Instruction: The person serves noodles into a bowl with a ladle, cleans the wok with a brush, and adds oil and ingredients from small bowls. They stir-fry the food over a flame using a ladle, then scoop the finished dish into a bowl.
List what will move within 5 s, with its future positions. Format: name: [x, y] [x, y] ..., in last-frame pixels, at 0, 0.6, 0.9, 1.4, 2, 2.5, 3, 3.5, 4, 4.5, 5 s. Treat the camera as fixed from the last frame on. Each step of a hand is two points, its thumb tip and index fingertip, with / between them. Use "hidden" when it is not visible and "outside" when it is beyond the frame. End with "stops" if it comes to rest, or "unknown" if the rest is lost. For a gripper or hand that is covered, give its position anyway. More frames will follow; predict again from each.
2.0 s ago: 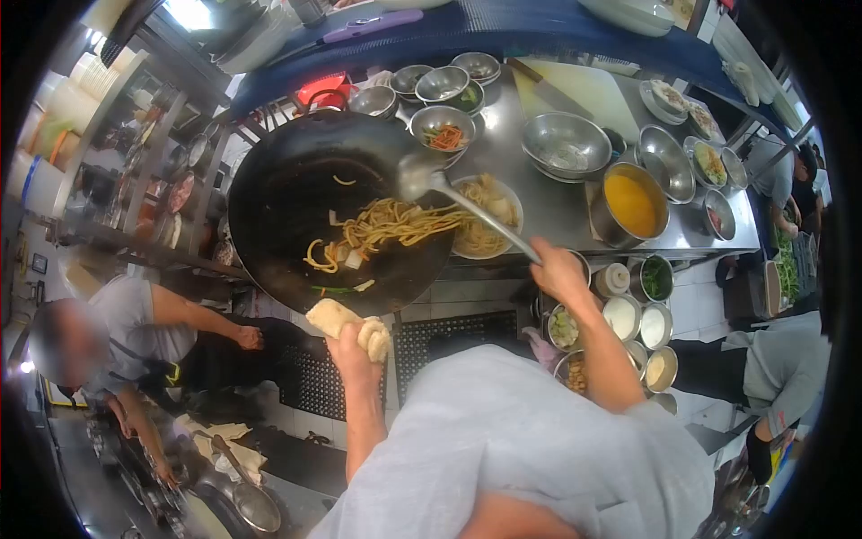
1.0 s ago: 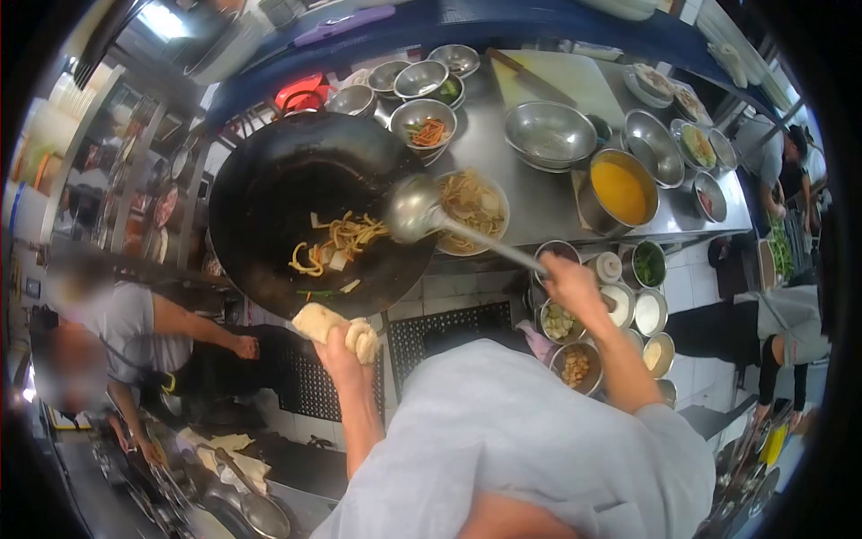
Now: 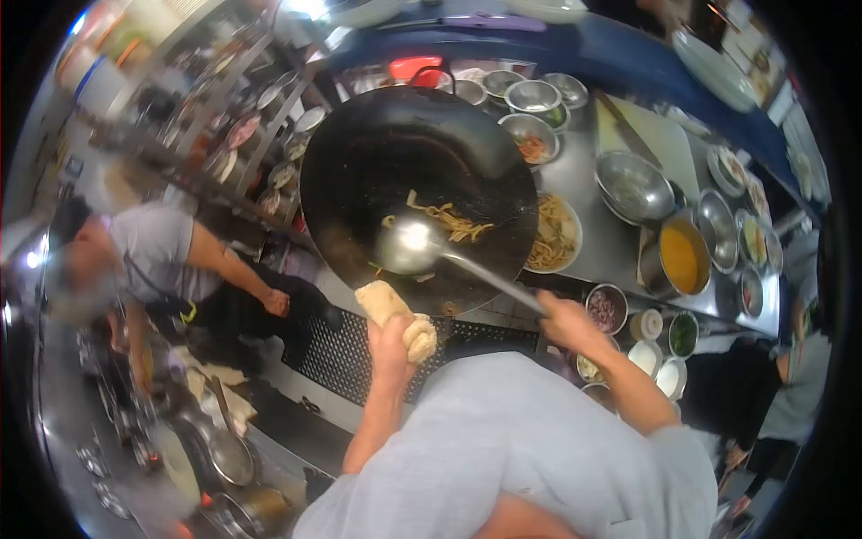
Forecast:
large black wok: [418, 202] [406, 212] [413, 203] [407, 195] [482, 286] outside outside hidden hidden hidden hidden
long steel ladle: [469, 265] [539, 266] [508, 220] [595, 257] [553, 373] [398, 532] outside [610, 387] [600, 202] [597, 182] [596, 202]
beige folded cloth: [395, 317] [386, 322] [386, 316] [369, 294] [379, 330] [439, 458] outside [482, 404] [498, 272] [501, 267] [507, 259]
left hand: [405, 317]/[402, 297] [393, 327]/[390, 308] [392, 318]/[391, 301] [375, 291]/[379, 287] [384, 338]/[396, 331] [431, 465]/[467, 462] outside [494, 420]/[489, 419] [500, 259]/[514, 272] [503, 253]/[518, 270] [507, 241]/[524, 256]
right hand: [548, 321]/[545, 306] [609, 309]/[603, 295] [570, 298]/[569, 283] [640, 338]/[643, 325] [474, 430]/[472, 430] [356, 475]/[355, 476] [340, 531]/[344, 536] [524, 477]/[551, 471] [644, 270]/[647, 247] [664, 223]/[655, 206] [660, 280]/[656, 247]

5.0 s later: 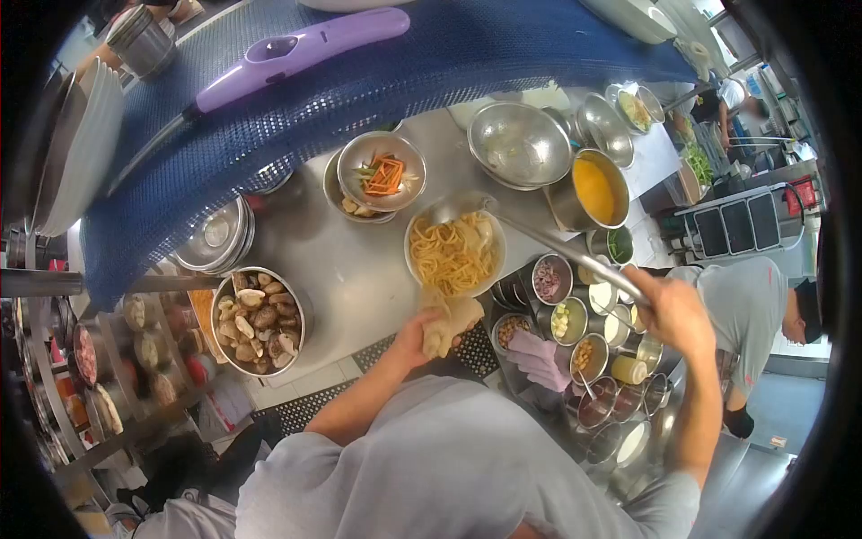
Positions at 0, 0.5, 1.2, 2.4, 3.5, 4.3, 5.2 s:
long steel ladle: [532, 234] [565, 284] outside outside outside outside outside
beige folded cloth: [448, 323] [465, 328] [550, 527] outside [544, 514] [545, 527] outside
left hand: [439, 310]/[457, 303] [460, 315]/[478, 314] [575, 520]/[554, 527] outside [548, 517]/[540, 512] [544, 534]/[538, 525] outside
right hand: [646, 307]/[631, 273] [596, 415]/[610, 385] outside outside outside outside outside

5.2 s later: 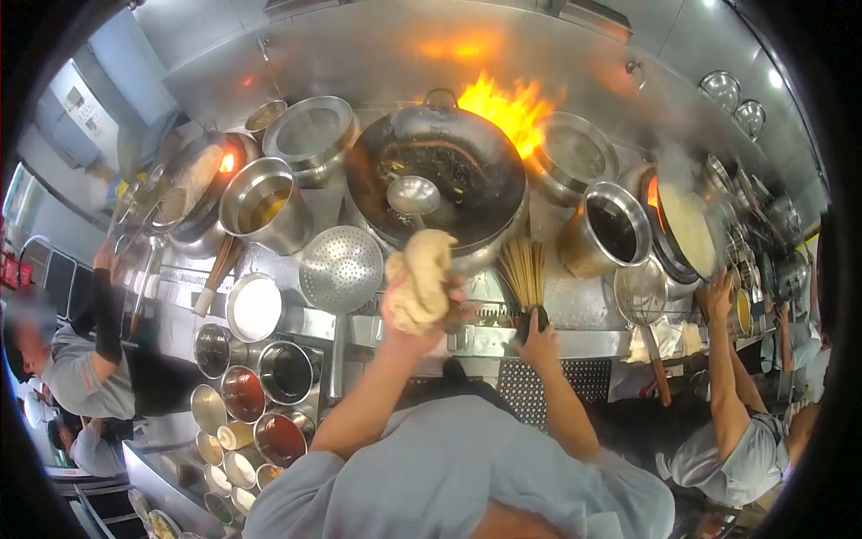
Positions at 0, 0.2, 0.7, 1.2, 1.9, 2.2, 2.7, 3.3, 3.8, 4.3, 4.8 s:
long steel ladle: [420, 229] [399, 220] [404, 237] [414, 235] [375, 240] [345, 251] [340, 282] [344, 309] [342, 297] stops
beige folded cloth: [420, 280] [369, 270] [359, 277] [378, 276] [391, 336] [378, 339] [374, 340] [373, 384] [354, 418] [355, 424] [357, 444]
bamboo wok brush: [527, 286] [545, 283] [430, 202] [450, 198] [430, 209] [422, 207] [447, 206] [401, 155] [429, 161] [432, 174] [431, 163]
left hand: [399, 270]/[447, 266] [353, 260]/[388, 258] [343, 268]/[381, 259] [360, 276]/[398, 267] [393, 360]/[379, 341] [386, 360]/[364, 345] [381, 347]/[361, 339] [378, 383]/[370, 362] [338, 416]/[353, 397] [341, 420]/[350, 400] [344, 435]/[352, 420]
right hand: [523, 332]/[536, 311] [546, 335]/[557, 307] [459, 245]/[470, 220] [498, 224]/[483, 196] [469, 210]/[455, 190] [465, 225]/[452, 195] [490, 228]/[472, 202] [412, 189]/[413, 162] [446, 187]/[444, 167] [450, 196]/[445, 179] [456, 189]/[450, 169]

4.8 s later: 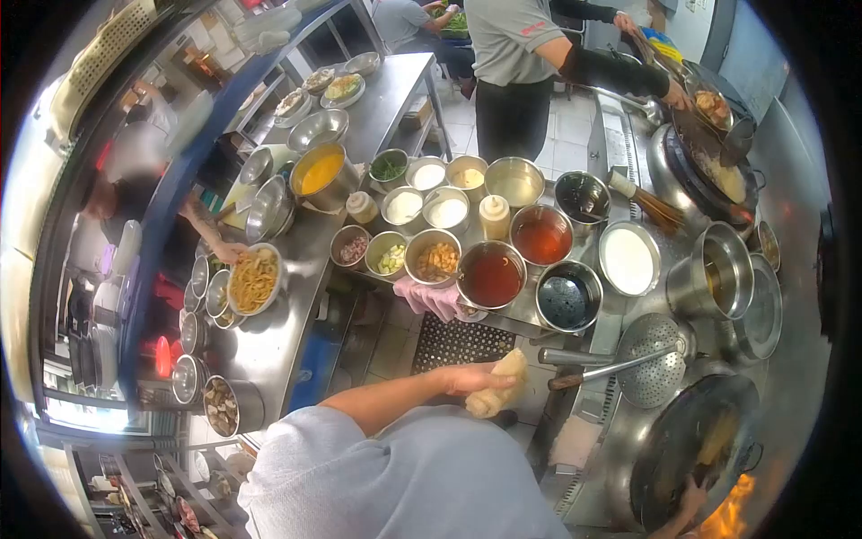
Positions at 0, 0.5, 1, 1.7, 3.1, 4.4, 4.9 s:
large black wok: [694, 451] [694, 451] [696, 452] [695, 460] [711, 504] [697, 454] [697, 454]
long steel ladle: [626, 364] [626, 364] [626, 364] [626, 364] [626, 364] [638, 374] [653, 527]
beige folded cloth: [497, 384] [603, 417] [657, 450] [695, 436] [704, 515] [425, 352] [489, 393]
bamboo wok brush: [711, 451] [714, 447] [710, 481] outside [658, 516] hidden [580, 537]
left hand: [516, 380]/[520, 376] [625, 401]/[615, 414] [664, 459]/[665, 436] [697, 446]/[708, 415] [670, 529]/[710, 515] [427, 338]/[454, 347] [498, 382]/[507, 399]
right hand: [687, 481]/[702, 473] [696, 467]/[709, 458] [690, 506]/[702, 497] outside [634, 525]/[656, 528] [604, 370]/[596, 376] [558, 520]/[566, 519]

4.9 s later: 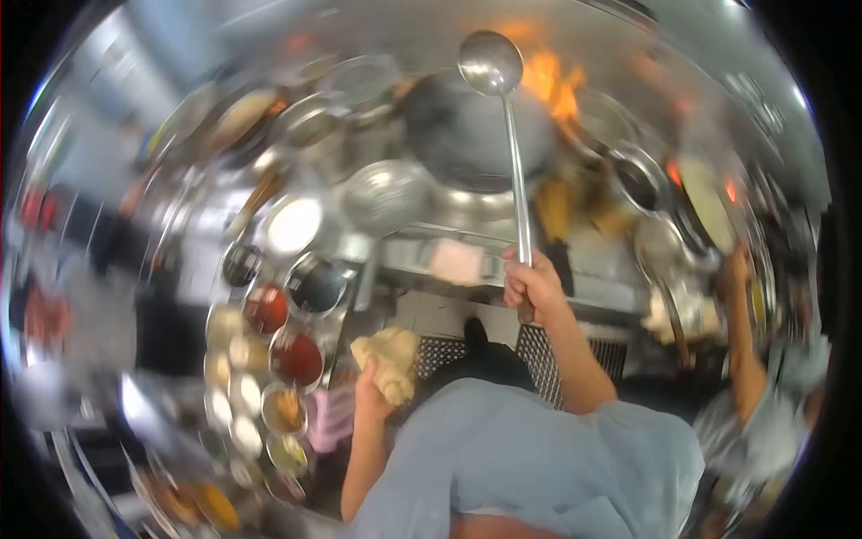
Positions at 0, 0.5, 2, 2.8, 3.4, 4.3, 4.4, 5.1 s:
long steel ladle: [513, 155] [674, 208] [315, 382] [333, 435] [344, 424] [567, 128] [570, 134] [527, 130]
beige folded cloth: [388, 361] [487, 279] outside outside outside [438, 104] [428, 91] [398, 160]
small steel bowl for shredded vegetables: hidden hidden outside outside outside [454, 103] [449, 84] [388, 108]
left hand: [370, 355]/[398, 343] [480, 262]/[497, 273] outside outside outside [446, 110]/[443, 99] [447, 87]/[445, 78] [378, 134]/[369, 133]
right hand: [507, 264]/[507, 256] [682, 260]/[677, 259] [414, 391]/[393, 384] [390, 384]/[377, 399] [412, 382]/[395, 395] [570, 206]/[562, 194] [572, 225]/[567, 208] [541, 200]/[546, 167]

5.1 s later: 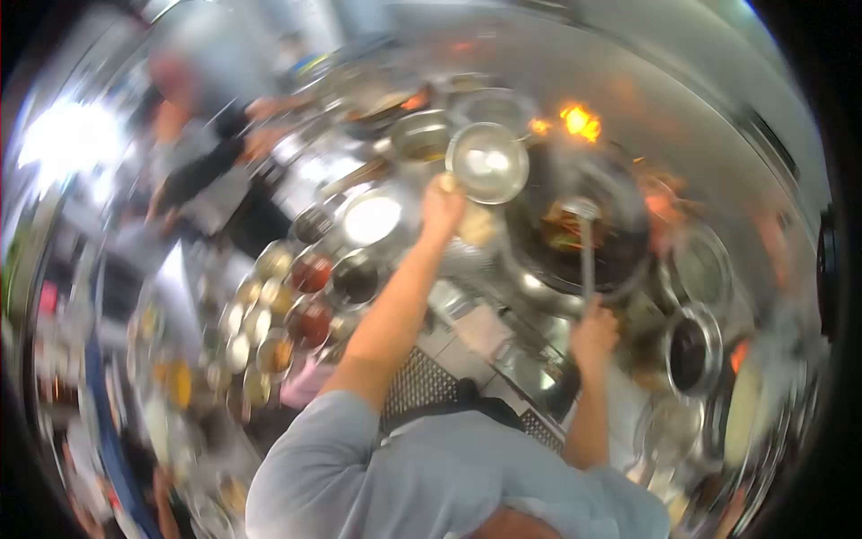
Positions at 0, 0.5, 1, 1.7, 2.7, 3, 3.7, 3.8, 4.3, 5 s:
long steel ladle: [587, 256] hidden hidden [467, 331] [619, 287] [685, 215] [602, 180] [565, 186] [337, 235] [297, 240]
beige folded cloth: [469, 218] [321, 496] [303, 524] [302, 460] [533, 172] [488, 235] [268, 457] [252, 451] [329, 265] [357, 246]
small steel bowl for shredded vegetables: [486, 163] [281, 479] [241, 494] [241, 494] [241, 494] [241, 494] [241, 494] [241, 494] [241, 494] hidden
small steel bowl for golden chunks: [237, 500] [237, 500] [233, 500] [265, 417] [578, 183] [518, 168] [228, 454] [220, 447] [205, 427] [205, 427]
left hand: [460, 186]/[455, 180] [295, 497]/[293, 495] [288, 537]/[289, 529] [278, 444]/[280, 433] [547, 185]/[553, 153] [481, 199]/[481, 185] [248, 466]/[255, 455] [233, 460]/[239, 446] [320, 244]/[329, 242] [344, 233]/[353, 231]
right hand: [579, 324]/[603, 295] [358, 430]/[350, 425] [239, 481]/[252, 477] [293, 412]/[295, 394] [569, 358]/[581, 348] [653, 225]/[650, 230] [597, 191]/[597, 202] [579, 203]/[573, 207] [402, 305]/[407, 297] [368, 302]/[376, 295]

